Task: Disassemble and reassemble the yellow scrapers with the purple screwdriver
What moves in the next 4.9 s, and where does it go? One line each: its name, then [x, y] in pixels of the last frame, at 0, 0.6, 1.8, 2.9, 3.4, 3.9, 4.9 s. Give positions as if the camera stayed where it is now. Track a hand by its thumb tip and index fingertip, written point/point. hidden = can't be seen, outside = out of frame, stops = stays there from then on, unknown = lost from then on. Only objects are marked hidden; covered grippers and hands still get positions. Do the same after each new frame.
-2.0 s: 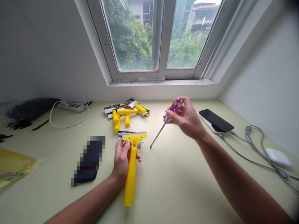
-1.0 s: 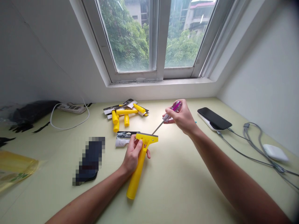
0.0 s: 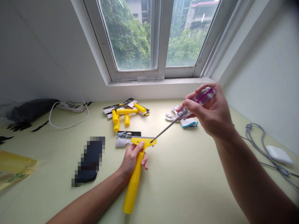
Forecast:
purple-handled screwdriver: [184, 114] [176, 119] [176, 135] hidden hidden [179, 125] [177, 125]
small metal screw: [151, 142] [149, 144] [149, 144] hidden hidden [145, 139] [147, 142]
right hand: [185, 101]/[198, 93] [179, 113]/[187, 100] [188, 138]/[181, 126] unknown

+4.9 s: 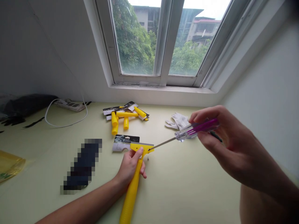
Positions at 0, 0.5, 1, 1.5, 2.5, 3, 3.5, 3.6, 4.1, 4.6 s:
purple-handled screwdriver: [181, 135] [178, 135] [181, 135] [179, 139] [182, 136] [180, 136] [181, 135] [184, 135] [193, 136] [188, 135]
small metal screw: [149, 150] [149, 150] [150, 150] [150, 151] [150, 151] [150, 150] [149, 150] [151, 150] [153, 137] [153, 137]
right hand: [196, 132]/[195, 123] [188, 132]/[189, 112] [196, 136]/[195, 116] [189, 137]/[189, 120] [192, 131]/[191, 118] [194, 134]/[192, 117] [195, 128]/[199, 110] [197, 128]/[200, 110] [202, 123]/[208, 112] [200, 120]/[209, 113]

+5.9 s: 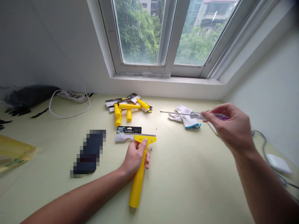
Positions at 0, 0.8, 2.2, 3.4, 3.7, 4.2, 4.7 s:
yellow scraper handle: [140, 169] [140, 168] [141, 175] [139, 162] [138, 162] [138, 159] [133, 154]
purple-handled screwdriver: [195, 115] [178, 139] [181, 138] [181, 138] [181, 138] [179, 137] [193, 141]
metal scraper blade: [145, 135] [145, 135] hidden [151, 134] [150, 133] [149, 130] [142, 124]
left hand: [149, 139]/[149, 144] [149, 138]/[149, 144] [160, 150]/[159, 138] [155, 141]/[154, 138] [154, 140]/[153, 139] [151, 137]/[151, 138] [145, 130]/[144, 129]
right hand: [202, 114]/[209, 113] [180, 145]/[179, 141] [157, 142]/[156, 147] [160, 136]/[161, 139] [160, 136]/[160, 138] [181, 143]/[180, 134] [201, 141]/[192, 138]

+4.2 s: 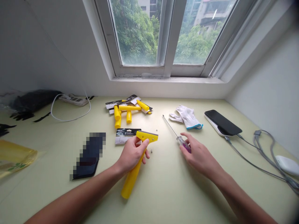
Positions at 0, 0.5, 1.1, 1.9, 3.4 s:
yellow scraper handle: [137, 163] [132, 157] [133, 158] [133, 159] [136, 162]
purple-handled screwdriver: [179, 139] [194, 143] [192, 144] [193, 145] [204, 151]
metal scraper blade: [148, 133] [141, 126] [141, 127] [142, 127] [145, 130]
left hand: [150, 139]/[151, 141] [144, 133]/[143, 132] [146, 135]/[145, 131] [145, 135]/[145, 133] [149, 136]/[147, 130]
right hand: [182, 145]/[181, 136] [203, 143]/[194, 140] [200, 144]/[191, 142] [200, 145]/[192, 142] [215, 157]/[204, 148]

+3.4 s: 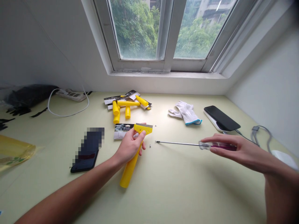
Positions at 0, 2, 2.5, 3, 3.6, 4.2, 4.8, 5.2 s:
yellow scraper handle: [134, 156] [140, 166] [142, 168] [141, 167] [150, 172] [157, 164] [165, 166] [173, 165]
purple-handled screwdriver: [202, 145] [186, 136] stops
metal scraper blade: [144, 125] [147, 131] [149, 132] [147, 130] [155, 136] [151, 131] stops
black smartphone: [88, 150] [88, 150] [88, 150] [88, 150] [88, 150] [91, 145] [86, 141] [81, 138]
left hand: [147, 131]/[146, 125] [147, 136]/[151, 139] [150, 137]/[153, 140] [145, 134]/[150, 139] [156, 145]/[158, 150] [109, 151]/[100, 138] [91, 146]/[71, 134] [87, 143]/[70, 129]

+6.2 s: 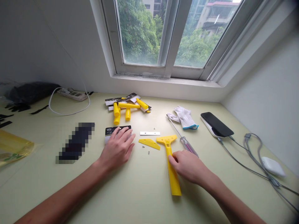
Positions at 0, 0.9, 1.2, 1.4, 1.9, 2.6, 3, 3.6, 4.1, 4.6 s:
yellow scraper handle: [171, 164] [172, 164] [173, 164] [169, 163] [150, 156] [144, 164] [148, 169] [156, 175] stops
purple-handled screwdriver: [183, 139] [183, 140] [183, 140] [174, 127] stops
metal scraper blade: [150, 133] [150, 133] [150, 133] [150, 133] [150, 133] [148, 132] [155, 125] [155, 140] stops
left hand: [134, 145]/[138, 137] [156, 167]/[159, 158] [184, 168]/[175, 156] [175, 163]/[173, 153] [149, 153]/[148, 139] [146, 151]/[146, 143] [150, 153]/[152, 143] [160, 162]/[162, 151] [162, 166]/[163, 152] [162, 168]/[163, 154]
right hand: [170, 155]/[179, 168] [187, 139]/[187, 140] [186, 139]/[186, 137] [190, 137]/[189, 136] [166, 136]/[163, 137] [157, 133]/[155, 134] [162, 127]/[158, 126] [163, 143]/[158, 142] [163, 145]/[158, 146] [163, 145]/[158, 145]

